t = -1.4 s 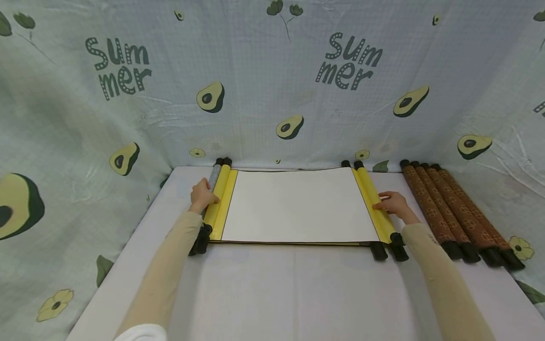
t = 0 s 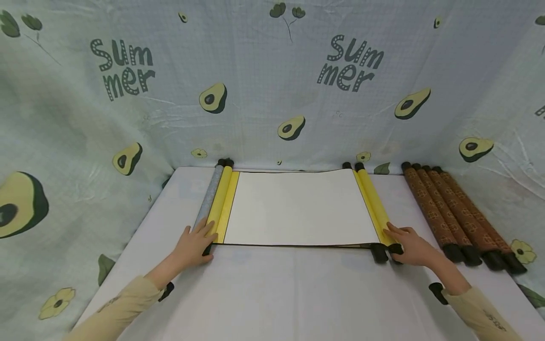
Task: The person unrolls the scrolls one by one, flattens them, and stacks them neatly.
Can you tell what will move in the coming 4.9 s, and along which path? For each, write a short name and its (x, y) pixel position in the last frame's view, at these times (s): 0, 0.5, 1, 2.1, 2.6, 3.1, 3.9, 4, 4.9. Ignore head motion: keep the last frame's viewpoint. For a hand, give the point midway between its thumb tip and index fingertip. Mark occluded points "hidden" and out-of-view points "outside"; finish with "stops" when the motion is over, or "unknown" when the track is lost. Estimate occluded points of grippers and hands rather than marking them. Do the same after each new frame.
left hand: (212, 245) (211, 244) (211, 244) (237, 244) (255, 248) (266, 259) (272, 263) (271, 263) unknown
right hand: (382, 242) (383, 245) (382, 245) (401, 239) (411, 234) (423, 226) (427, 221) (428, 221) (429, 230)

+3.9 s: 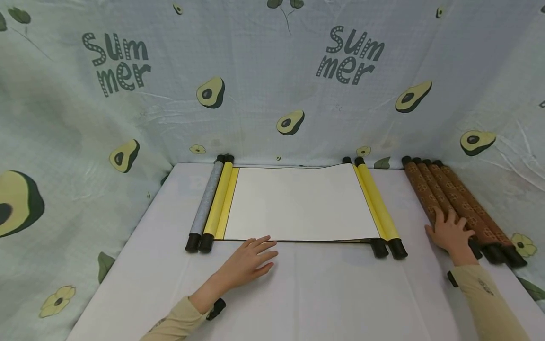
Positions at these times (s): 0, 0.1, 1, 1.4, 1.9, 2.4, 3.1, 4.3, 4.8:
brown patterned scroll: (439, 203) (439, 203) (432, 205) (426, 205) (412, 205) (397, 204) (367, 206) (308, 216) (302, 217)
right hand: (428, 215) (429, 216) (429, 225) (423, 223) (412, 226) (399, 228) (371, 230) (314, 237) (304, 242)

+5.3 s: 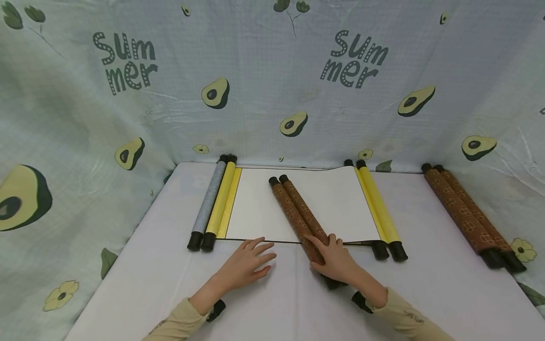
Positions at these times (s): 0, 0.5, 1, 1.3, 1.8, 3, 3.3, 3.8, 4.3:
left hand: (270, 261) (272, 259) (280, 234) (275, 223) (272, 219) (280, 215) (278, 214) (273, 212) (279, 211)
right hand: (304, 249) (308, 248) (310, 224) (310, 214) (308, 202) (309, 206) (309, 207) (305, 213) (305, 213)

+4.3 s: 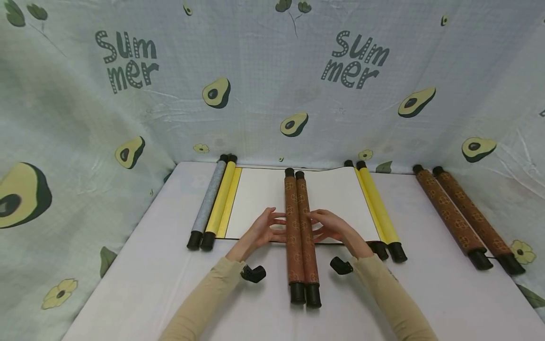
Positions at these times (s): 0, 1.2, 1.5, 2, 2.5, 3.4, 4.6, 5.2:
left hand: (278, 212) (286, 204) (286, 208) (286, 209) (283, 209) (283, 204) (284, 208) (282, 211)

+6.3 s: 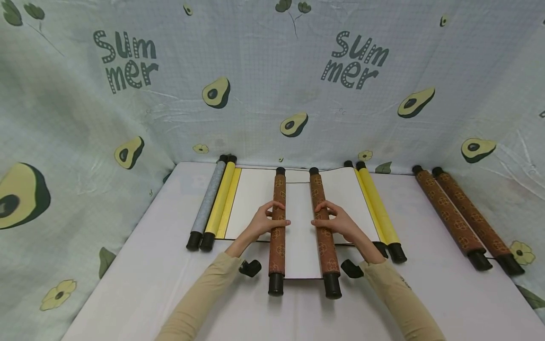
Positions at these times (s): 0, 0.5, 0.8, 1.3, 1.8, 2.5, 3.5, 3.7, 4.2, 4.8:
right hand: (311, 217) (313, 217) (314, 217) (313, 217) (312, 219) (316, 219) (319, 220) (320, 220) (324, 219) (325, 219)

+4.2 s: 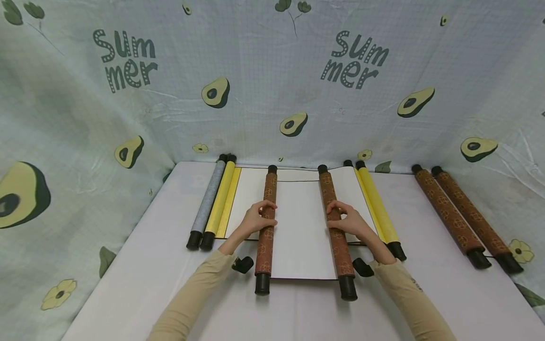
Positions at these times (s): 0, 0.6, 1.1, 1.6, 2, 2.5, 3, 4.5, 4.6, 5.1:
left hand: (273, 215) (272, 214) (271, 214) (269, 215) (271, 216) (267, 215) (269, 213) (265, 215) stops
right hand: (323, 219) (325, 218) (326, 219) (330, 219) (331, 220) (337, 219) (341, 219) (346, 220) (347, 220) (351, 219)

